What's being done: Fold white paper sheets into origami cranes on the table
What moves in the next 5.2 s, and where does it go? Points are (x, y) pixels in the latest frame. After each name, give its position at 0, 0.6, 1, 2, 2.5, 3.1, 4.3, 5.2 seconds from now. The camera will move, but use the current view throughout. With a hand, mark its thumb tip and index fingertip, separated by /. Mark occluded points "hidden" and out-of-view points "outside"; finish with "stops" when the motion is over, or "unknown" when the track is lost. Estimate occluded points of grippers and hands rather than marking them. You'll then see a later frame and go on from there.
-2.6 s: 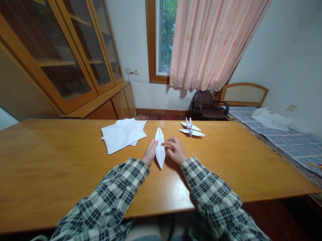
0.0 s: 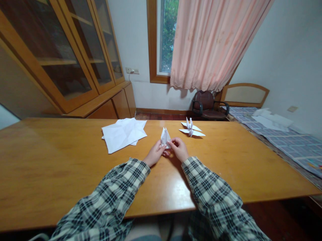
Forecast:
partly folded white paper crane: (165, 139) (168, 143) (168, 143) (169, 146) (169, 146) (170, 146) (165, 140) (164, 139)
left hand: (167, 145)/(167, 143) (169, 149)/(169, 148) (171, 150)/(170, 148) (171, 152)/(169, 152) (171, 151)/(170, 151) (172, 153)/(170, 153) (167, 145)/(166, 146) (165, 143)/(165, 146)
right hand: (169, 142)/(170, 144) (169, 142)/(172, 144) (169, 143)/(172, 145) (171, 140)/(172, 143) (174, 138)/(172, 140) (174, 138)/(174, 140) (169, 141)/(170, 145) (167, 143)/(168, 147)

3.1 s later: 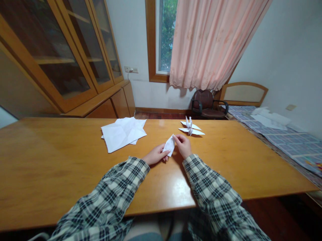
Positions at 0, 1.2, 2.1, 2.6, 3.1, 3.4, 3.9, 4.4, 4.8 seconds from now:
partly folded white paper crane: (170, 145) (164, 139) (163, 138) (166, 137) (164, 137) (164, 137) (166, 138) stops
left hand: (171, 151)/(170, 152) (167, 144)/(166, 145) (165, 142)/(165, 145) (164, 141)/(164, 145) (162, 139)/(163, 143) (162, 139)/(162, 143) (163, 140)/(164, 143) (164, 143)/(163, 142) (168, 146)/(166, 142)
right hand: (174, 137)/(173, 139) (169, 140)/(170, 144) (167, 142)/(168, 146) (169, 141)/(170, 145) (169, 140)/(168, 144) (167, 142)/(167, 144) (167, 143)/(168, 145) stops

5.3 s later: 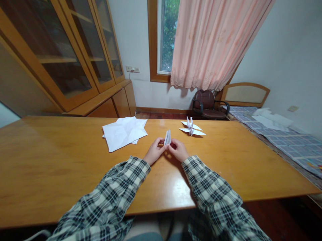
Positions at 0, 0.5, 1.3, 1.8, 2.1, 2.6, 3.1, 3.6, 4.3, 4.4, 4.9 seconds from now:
right hand: (168, 145)/(170, 148) (167, 145)/(168, 147) (168, 143)/(168, 141) (168, 142)/(165, 141) (169, 142)/(166, 140) (169, 142)/(168, 140) (169, 143)/(170, 141) (170, 142)/(172, 137) (169, 142)/(171, 138) stops

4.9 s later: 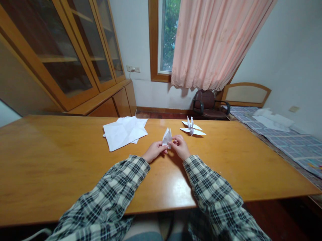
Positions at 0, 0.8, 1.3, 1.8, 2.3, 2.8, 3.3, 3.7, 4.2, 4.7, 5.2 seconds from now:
left hand: (169, 146)/(168, 148) (168, 145)/(170, 144) (167, 144)/(170, 145) (164, 140)/(168, 144) (166, 142)/(167, 145) (167, 142)/(167, 147) (167, 143)/(167, 147) (167, 144)/(167, 148) (166, 142)/(167, 146) (164, 141)/(166, 145) (164, 140)/(160, 139)

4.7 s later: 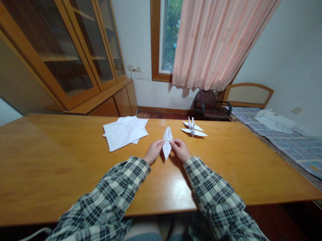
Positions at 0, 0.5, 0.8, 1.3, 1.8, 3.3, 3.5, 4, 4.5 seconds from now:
partly folded white paper crane: (168, 143) (167, 142) (166, 141) (165, 137) (164, 137) (169, 142) stops
left hand: (165, 142)/(167, 145) (164, 141)/(161, 140) (165, 142)/(164, 142) (164, 141)/(165, 142) (164, 142)/(165, 140) (168, 145)/(169, 143) stops
right hand: (170, 142)/(171, 146) (169, 143)/(170, 144) (169, 143)/(170, 143) (168, 144)/(166, 140) (168, 145)/(165, 140) (173, 139)/(176, 132) (174, 140)/(175, 132) (174, 139)/(174, 135) (172, 141)/(171, 138)

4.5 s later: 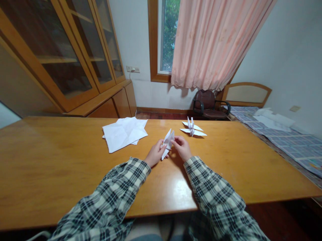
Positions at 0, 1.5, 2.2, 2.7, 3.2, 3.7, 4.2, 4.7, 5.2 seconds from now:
right hand: (172, 141)/(171, 139) (171, 145)/(167, 144) (170, 145)/(166, 144) (170, 146)/(166, 145) (170, 146)/(166, 145) (169, 147)/(165, 146) (171, 144)/(169, 139) (169, 142)/(168, 147) (169, 142)/(172, 148)

